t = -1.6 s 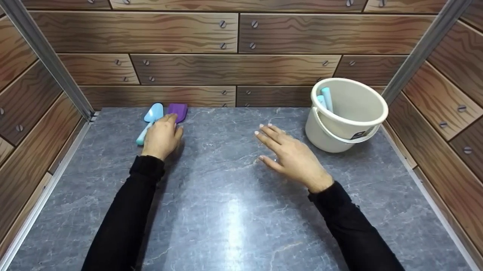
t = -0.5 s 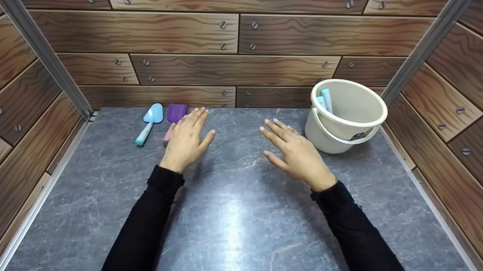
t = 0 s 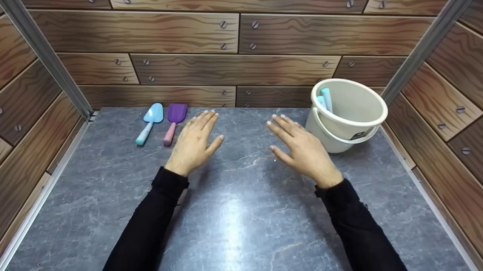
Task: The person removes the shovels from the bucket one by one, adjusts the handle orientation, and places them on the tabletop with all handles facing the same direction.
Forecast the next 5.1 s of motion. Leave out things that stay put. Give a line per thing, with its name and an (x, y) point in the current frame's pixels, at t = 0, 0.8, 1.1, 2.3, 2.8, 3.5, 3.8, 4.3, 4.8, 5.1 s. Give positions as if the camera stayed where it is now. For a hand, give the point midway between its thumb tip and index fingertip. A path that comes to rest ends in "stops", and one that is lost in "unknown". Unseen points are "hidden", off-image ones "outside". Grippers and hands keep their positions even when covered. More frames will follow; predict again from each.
light blue pointed toy shovel: (328, 101) (328, 101) (328, 101) (328, 101) (328, 104) (329, 105) (331, 104) (340, 112) (344, 110) (342, 107)
left hand: (228, 129) (242, 137) (248, 141) (261, 154) unknown
right hand: (275, 139) (299, 117) (307, 108) (331, 103) (333, 106) (333, 107) (335, 108) (346, 113) (350, 107) (349, 103)

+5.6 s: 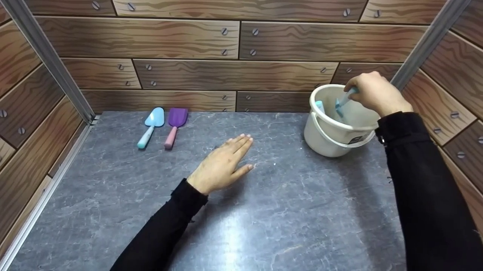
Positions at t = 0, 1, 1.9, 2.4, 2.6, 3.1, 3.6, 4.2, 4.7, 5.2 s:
light blue pointed toy shovel: (343, 100) (344, 82) (325, 83) (310, 84) (305, 86) (295, 97) (284, 105) (266, 116) (262, 122) (261, 126)
right hand: (349, 100) (352, 85) (334, 89) (324, 92) (320, 94) (311, 104) (303, 115) (286, 126) (279, 132) (275, 134)

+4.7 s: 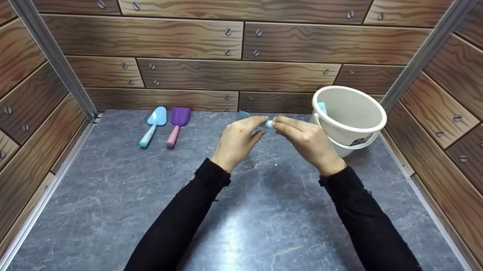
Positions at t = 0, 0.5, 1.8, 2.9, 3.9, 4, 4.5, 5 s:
light blue pointed toy shovel: (264, 123) (263, 126) (214, 116) (203, 117) (201, 122) stops
left hand: (273, 130) (269, 132) (223, 122) (212, 119) (209, 129) (208, 132) (207, 140) (209, 146)
right hand: (281, 133) (277, 134) (272, 149) (272, 152) stops

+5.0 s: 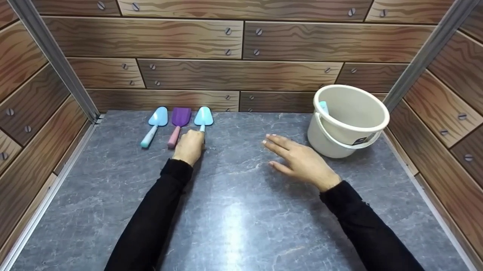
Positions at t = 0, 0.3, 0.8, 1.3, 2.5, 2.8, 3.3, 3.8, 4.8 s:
left hand: (210, 146) (216, 138) (228, 129) (241, 132) (261, 146) (265, 149) (268, 151) unknown
right hand: (273, 156) (275, 151) (283, 140) (295, 126) (329, 110) (325, 112) (325, 113) (326, 114) (335, 95)

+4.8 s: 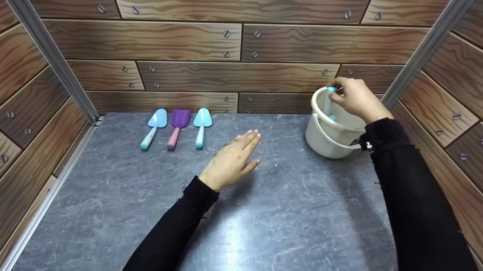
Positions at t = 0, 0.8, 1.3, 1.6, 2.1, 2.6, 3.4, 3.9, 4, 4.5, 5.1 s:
light blue square toy shovel: (329, 106) (333, 97) (340, 86) (344, 78) (335, 74) (320, 80) (302, 93) (297, 102) (295, 105) (286, 116) (276, 126)
left hand: (267, 151) (266, 152) (266, 151) (266, 152) (265, 151) (265, 151) (263, 149) (262, 146) (262, 145) (269, 139) (279, 135)
right hand: (332, 96) (342, 80) (353, 66) (357, 60) (348, 63) (334, 75) (317, 100) (312, 113) (311, 116) (304, 129) (293, 138)

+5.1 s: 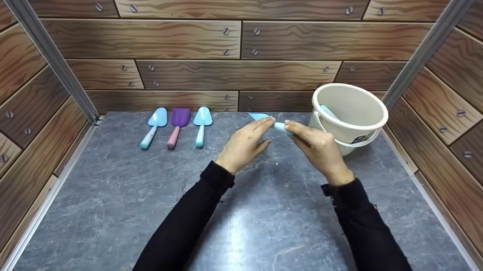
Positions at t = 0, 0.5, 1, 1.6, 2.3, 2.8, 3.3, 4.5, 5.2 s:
light blue square toy shovel: (275, 125) (274, 131) (266, 132) (247, 127) (231, 119) (227, 118) (224, 116) (224, 125) (223, 125)
left hand: (279, 134) (281, 135) (272, 137) (253, 133) (239, 125) (234, 122) (233, 113) (236, 145) (237, 143)
right hand: (293, 137) (289, 139) (282, 144) (277, 147) stops

